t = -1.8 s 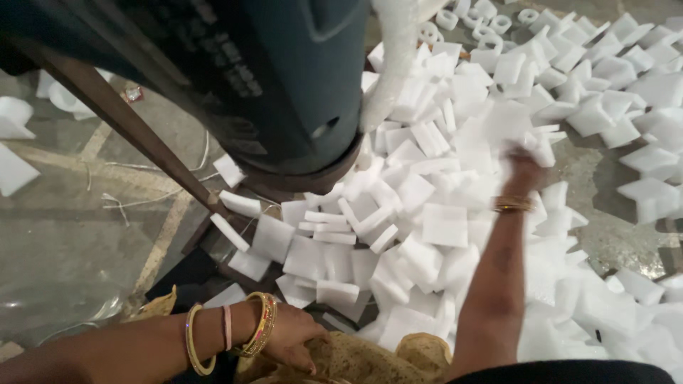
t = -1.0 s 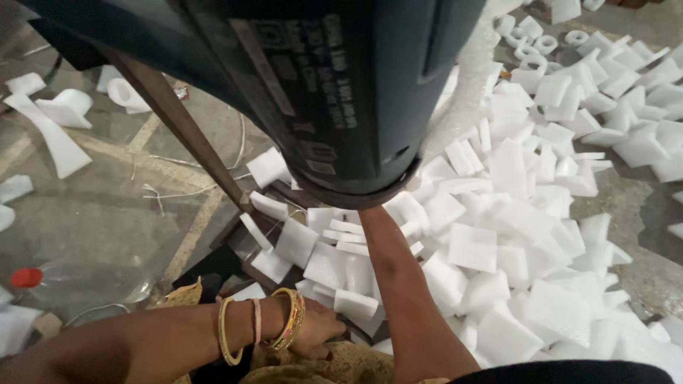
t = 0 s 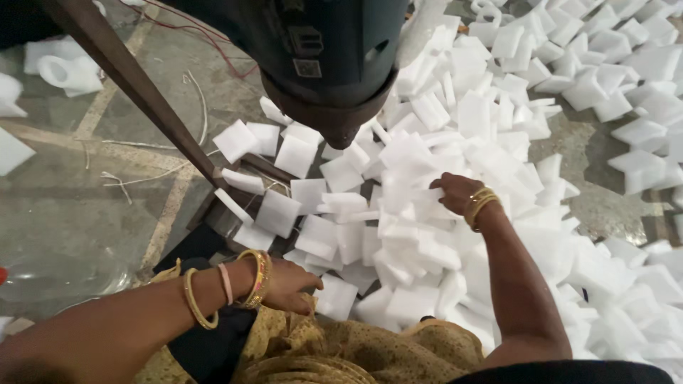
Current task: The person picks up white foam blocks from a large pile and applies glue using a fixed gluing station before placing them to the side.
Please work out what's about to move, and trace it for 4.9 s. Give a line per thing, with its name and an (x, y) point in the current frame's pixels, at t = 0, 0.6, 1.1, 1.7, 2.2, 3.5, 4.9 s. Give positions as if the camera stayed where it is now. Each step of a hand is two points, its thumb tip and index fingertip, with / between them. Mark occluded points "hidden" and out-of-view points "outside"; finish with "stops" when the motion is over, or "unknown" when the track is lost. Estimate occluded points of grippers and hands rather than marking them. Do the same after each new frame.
white foam corner piece: (418, 201) (427, 235) (280, 251) (250, 237) (254, 244) (267, 239) (300, 158)
flat white foam square: (317, 237) (317, 237) (317, 237) (317, 237) (320, 254) (300, 240) (349, 159)
left hand: (305, 314)/(318, 286) (304, 316)/(316, 279) (279, 260)/(270, 250) (248, 239)/(249, 228) (248, 246)/(254, 226) (255, 213)/(271, 207) (278, 125)/(299, 119)
right hand: (442, 199)/(433, 188) (446, 239)/(437, 220) (357, 214)/(354, 204) (345, 224)/(336, 214) (350, 268)/(340, 256) (310, 239)/(310, 210) (408, 146)/(363, 109)

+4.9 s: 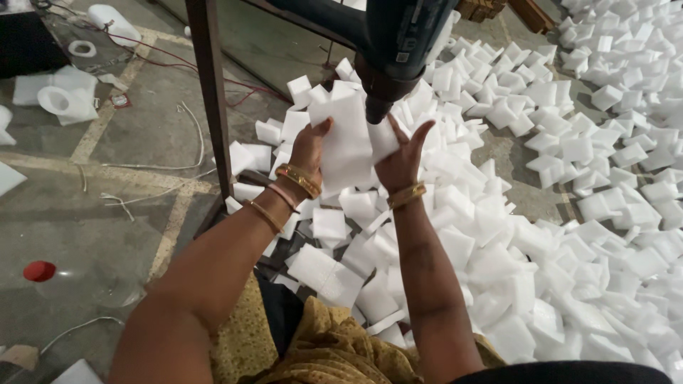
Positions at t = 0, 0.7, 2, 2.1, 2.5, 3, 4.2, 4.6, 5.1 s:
white foam corner piece: (341, 144) (328, 183) (315, 208) (327, 202) (365, 155) (350, 163) (351, 223) hidden hidden
flat white foam square: (382, 139) (357, 178) (298, 183) (309, 178) (333, 141) (330, 149) hidden hidden hidden
left hand: (329, 118)/(338, 116) (320, 164)/(326, 162) (310, 166)/(301, 151) (317, 165)/(311, 152) (338, 111)/(333, 101) (333, 130)/(331, 122) (290, 172)/(277, 164) (291, 200)/(281, 185) (282, 218)/(275, 200)
right hand: (426, 124)/(383, 109) (392, 196)/(363, 158) (326, 229)/(326, 201) (336, 213)/(345, 183) (380, 155)/(389, 142) (358, 163)/(367, 148) (365, 205)/(361, 203) (476, 178)/(473, 165) (349, 207)/(352, 193)

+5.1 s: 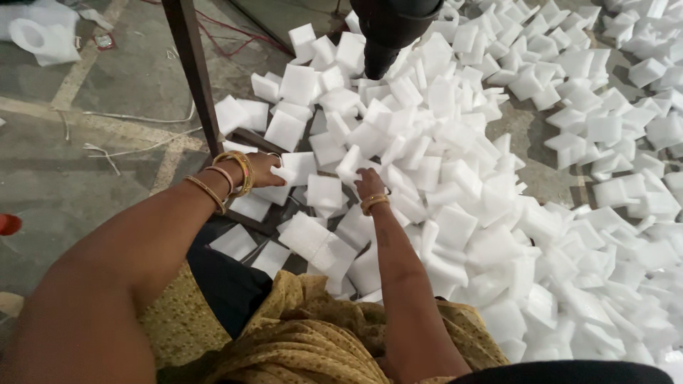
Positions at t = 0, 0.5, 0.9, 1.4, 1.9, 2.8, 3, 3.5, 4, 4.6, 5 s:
white foam corner piece: (350, 165) (321, 191) (322, 208) hidden hidden hidden hidden hidden hidden hidden hidden
white foam corner piece: hidden hidden hidden hidden (378, 137) (369, 169) (327, 162) (302, 173) (288, 175) (280, 169) (270, 167)
flat white foam square: hidden hidden hidden hidden hidden hidden (327, 203) (309, 227) (293, 287) (325, 289) (344, 162)
left hand: (284, 185)/(278, 166) (296, 184)/(291, 162) (290, 194)/(289, 165) (285, 194)/(282, 172) (287, 199)/(283, 180) (285, 194)/(289, 165) (299, 192)/(313, 140) (303, 189)/(314, 149) (298, 175)/(283, 151) (285, 147)/(279, 151) (270, 143)/(275, 149)
right hand: (355, 180)/(359, 166) (347, 178)/(346, 169) (350, 192)/(346, 188) (513, 178)/(513, 166) (389, 150)/(403, 128) (390, 177)/(389, 166) (350, 186)/(342, 177) (309, 207)/(309, 202) (267, 266)/(262, 254) (313, 265)/(288, 243) (349, 180)/(360, 172)

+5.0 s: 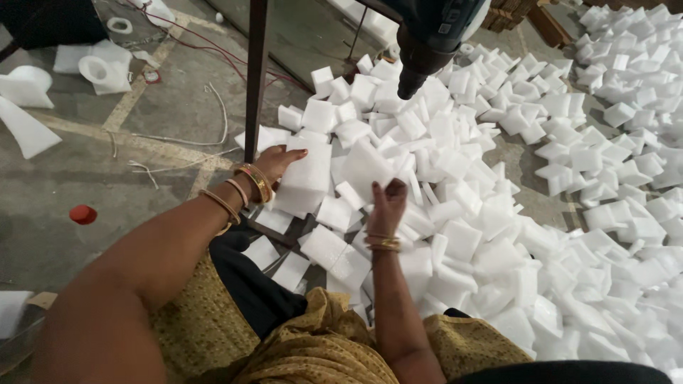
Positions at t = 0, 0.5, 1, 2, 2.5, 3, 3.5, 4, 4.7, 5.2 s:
white foam corner piece: (304, 174) (332, 187) (337, 185) (369, 146) (379, 99) (360, 164) (322, 177) (324, 159) (387, 164) (410, 129)
flat white foam square: (368, 171) (361, 186) (363, 184) (402, 140) (411, 105) (384, 164) (346, 174) (313, 162) (360, 145) (382, 116)
left hand: (307, 152)/(307, 159) (328, 165)/(329, 164) (335, 161)/(336, 172) (364, 115)/(371, 123) (366, 75)/(374, 78) (353, 146)/(353, 146) (317, 154)/(322, 156) (294, 134)/(294, 136) (367, 128)/(355, 116) (388, 87)/(381, 77)
right hand: (373, 186)/(383, 180) (371, 189)/(365, 183) (368, 189)/(369, 169) (448, 148)/(402, 125) (439, 90)/(397, 86) (411, 178)/(385, 148) (359, 186)/(350, 157) (324, 194)/(326, 183) (397, 165)/(402, 155) (420, 130)/(427, 116)

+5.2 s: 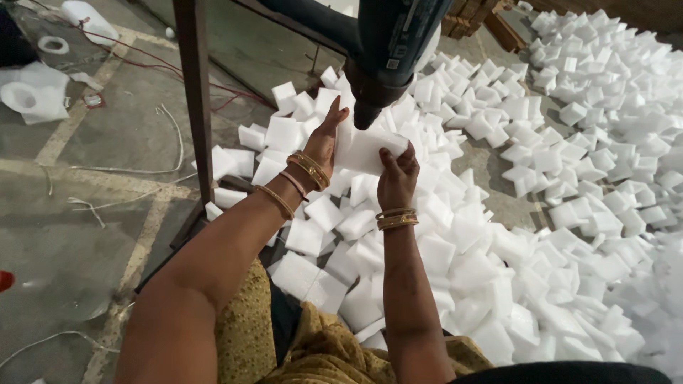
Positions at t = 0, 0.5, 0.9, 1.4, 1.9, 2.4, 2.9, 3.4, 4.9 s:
white foam corner piece: (374, 151) (336, 205) (328, 220) (319, 225) (316, 231) (338, 233) (319, 224) (305, 215) hidden
left hand: (347, 111)/(341, 97) (325, 165)/(336, 177) (325, 167)/(333, 168) (320, 175)/(333, 173) (315, 180)/(328, 188) (323, 188)/(331, 182) (304, 174)/(316, 186) (287, 176)/(321, 161) (293, 234)/(291, 214)
right hand: (384, 151)/(391, 137) (350, 203)/(353, 195) (346, 206)/(349, 196) (338, 209)/(339, 200) (334, 214)/(336, 203) (356, 229)/(362, 213) (366, 224)/(356, 207) (335, 248)/(338, 234) (544, 232)/(537, 221)

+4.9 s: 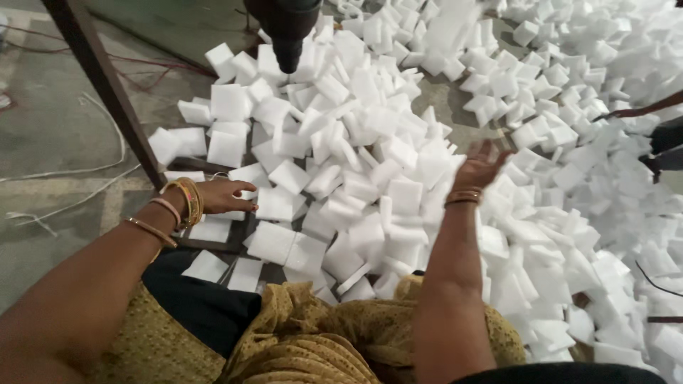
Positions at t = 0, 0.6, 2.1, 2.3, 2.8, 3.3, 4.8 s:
white foam corner piece: hidden hidden (285, 174) (242, 190) (165, 201) (136, 224) (247, 185)
flat white foam square: hidden hidden (217, 201) (217, 201) (217, 201) (187, 221) (287, 175)
left hand: (254, 207)/(251, 188) (241, 210)/(236, 192) (194, 217)/(186, 196) (211, 208)/(194, 184) (166, 190)/(151, 181) (139, 214)/(122, 209) (240, 155)/(249, 162)
right hand: (505, 157)/(498, 147) (332, 190)/(331, 187) (294, 172)/(298, 172) (263, 176)/(265, 174) (214, 218)/(210, 201) (212, 218)/(218, 209) (284, 175)/(282, 162)

